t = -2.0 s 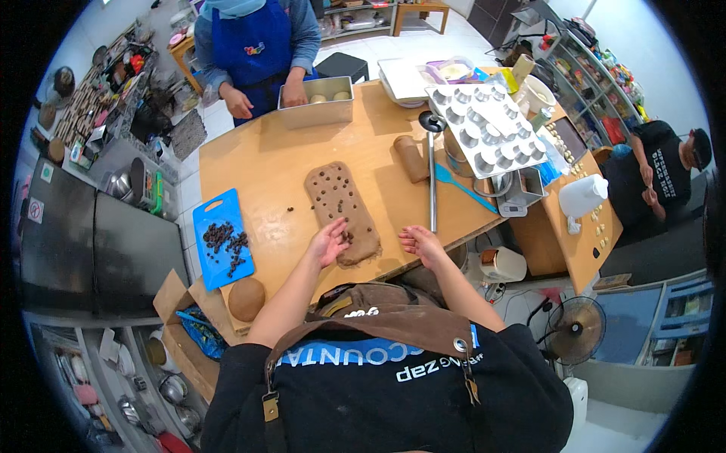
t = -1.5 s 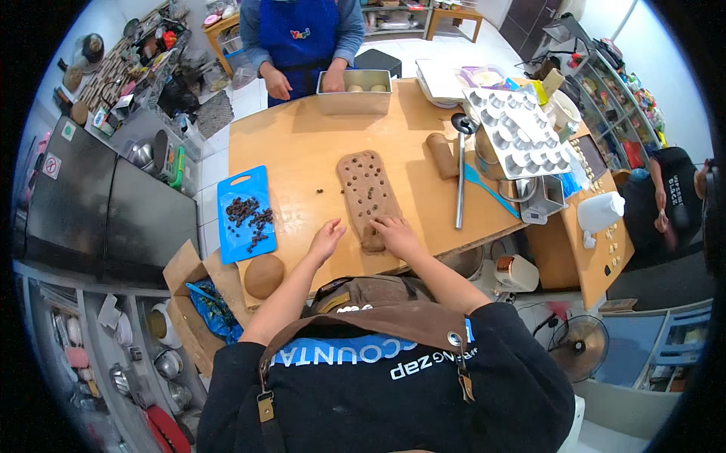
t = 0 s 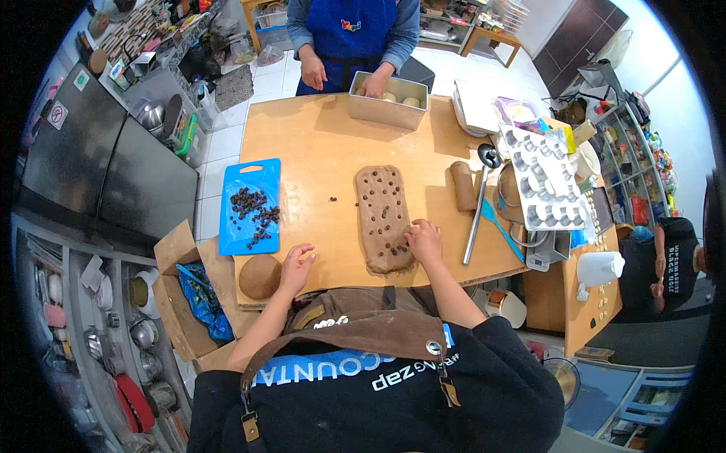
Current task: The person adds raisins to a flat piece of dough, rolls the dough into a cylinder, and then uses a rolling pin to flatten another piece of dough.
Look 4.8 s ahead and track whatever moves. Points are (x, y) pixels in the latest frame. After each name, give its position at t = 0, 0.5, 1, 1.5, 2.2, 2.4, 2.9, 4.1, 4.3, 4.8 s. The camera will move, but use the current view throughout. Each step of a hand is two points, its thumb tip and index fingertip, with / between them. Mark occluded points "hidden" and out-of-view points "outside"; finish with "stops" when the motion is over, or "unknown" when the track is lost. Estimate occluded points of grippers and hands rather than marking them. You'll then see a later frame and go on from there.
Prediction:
left hand: (312, 257)/(311, 249) (283, 268)/(268, 247) (282, 274)/(267, 254) (266, 264)/(253, 255) stops
right hand: (407, 236)/(407, 231) (395, 214)/(395, 211) (404, 214)/(405, 213) (397, 235)/(397, 228) (403, 247)/(401, 235) (400, 253)/(400, 246) (383, 246)/(386, 240) (372, 247)/(377, 220) (377, 242)/(387, 215) (368, 230)/(377, 205)

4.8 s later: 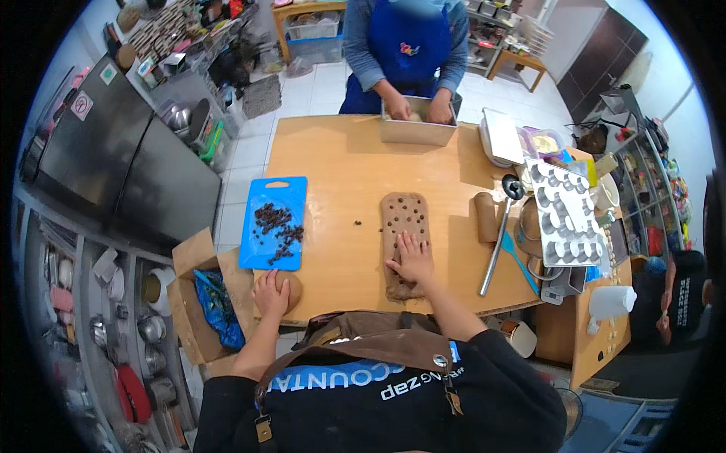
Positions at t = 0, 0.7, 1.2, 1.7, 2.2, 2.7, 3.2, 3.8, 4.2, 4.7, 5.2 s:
right hand: (391, 256)/(401, 231) (395, 226)/(394, 224) (408, 223)/(424, 202) (397, 235)/(405, 214) (401, 253)/(407, 234) (412, 280)/(416, 277) (390, 260)/(398, 239) (383, 255)/(389, 232) (373, 258)/(378, 231) (381, 238)/(394, 214) (381, 216)/(391, 198)

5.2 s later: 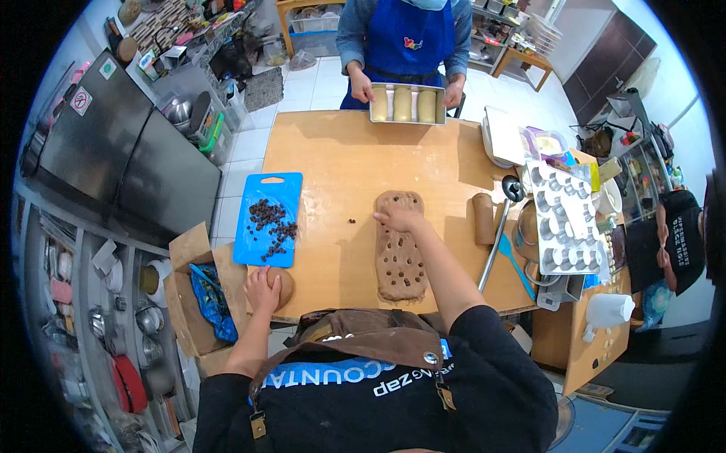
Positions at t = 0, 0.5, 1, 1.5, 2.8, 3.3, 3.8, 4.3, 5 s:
single dark raisin: (352, 221) (352, 221) (358, 212) (400, 216) hidden hidden hidden hidden hidden
left hand: (278, 276)/(268, 265) (280, 277)/(268, 266) (282, 274)/(270, 262) (280, 277)/(269, 266) (281, 273)/(270, 263) (283, 274)/(271, 263) (272, 258)/(264, 244) (273, 254)/(270, 249) (276, 252)/(272, 247)
right hand: (378, 213)/(390, 195) (394, 214)/(408, 193) (357, 221)/(355, 208) (396, 220)/(396, 216) (406, 251)/(421, 226) (392, 246)/(403, 226) (399, 248)/(409, 227) (432, 262)/(445, 247) (436, 269)/(448, 256)

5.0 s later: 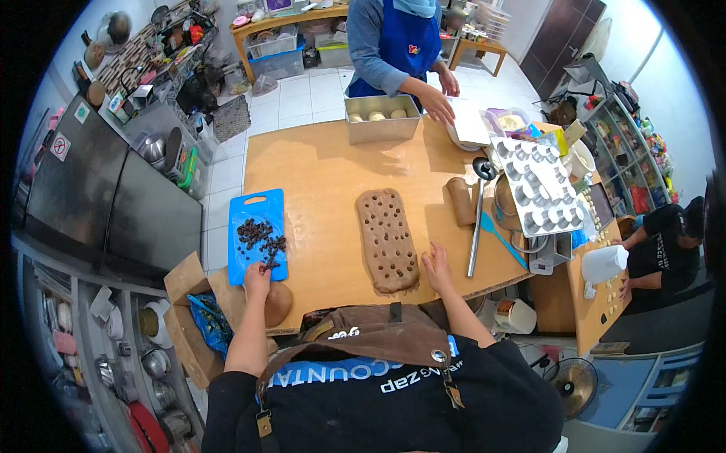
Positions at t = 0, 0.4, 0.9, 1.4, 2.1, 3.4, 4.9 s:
pinch of raisins: (265, 267) (257, 264) (365, 280) (403, 253) (374, 227) hidden hidden
left hand: (268, 271)/(263, 267) (261, 259)/(257, 257) (365, 290)/(367, 275) (320, 304)/(314, 288) (296, 317)/(267, 290) (296, 318)/(264, 287) (285, 321)/(253, 289)
right hand: (424, 257)/(433, 242) (419, 253)/(428, 240) (364, 265)/(352, 271) (401, 250)/(398, 247) (374, 232)/(373, 222) (409, 226)/(413, 210) (355, 241)/(364, 213)

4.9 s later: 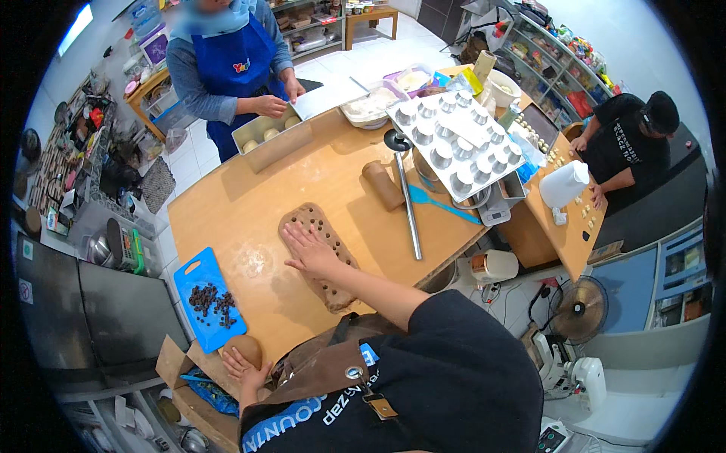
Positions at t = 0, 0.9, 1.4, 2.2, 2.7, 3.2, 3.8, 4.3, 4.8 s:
right hand: (290, 270)/(288, 239) (303, 276)/(299, 246) (300, 267)/(293, 241) (288, 254)/(287, 227) (296, 254)/(292, 230) (298, 234)/(301, 210) (293, 239)/(294, 218) (333, 209)/(320, 204) (330, 260)/(327, 248)

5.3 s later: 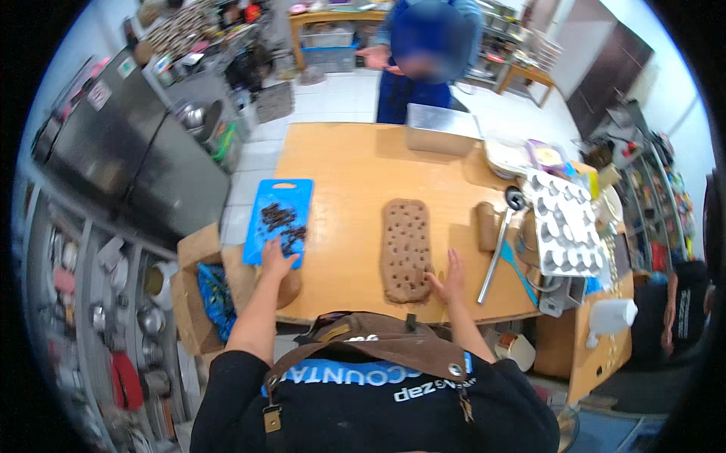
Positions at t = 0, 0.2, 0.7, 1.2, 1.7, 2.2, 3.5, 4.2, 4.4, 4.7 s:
pinch of raisins: hidden hidden (276, 255) (270, 254) (370, 239) (407, 243) (387, 209) hidden hidden hidden
left hand: (294, 256)/(277, 236) (292, 260)/(278, 243) (282, 260)/(276, 249) (274, 256)/(271, 251) (371, 242)/(370, 238) (405, 248)/(410, 245) (389, 211)/(386, 207) (384, 206)/(380, 192) (400, 213)/(403, 204) (399, 216)/(399, 210)
right hand: (432, 273)/(452, 249) (438, 274)/(463, 258) (429, 271)/(440, 257) (431, 263)/(442, 251) (452, 258)/(464, 252) (448, 258)/(461, 252) stops

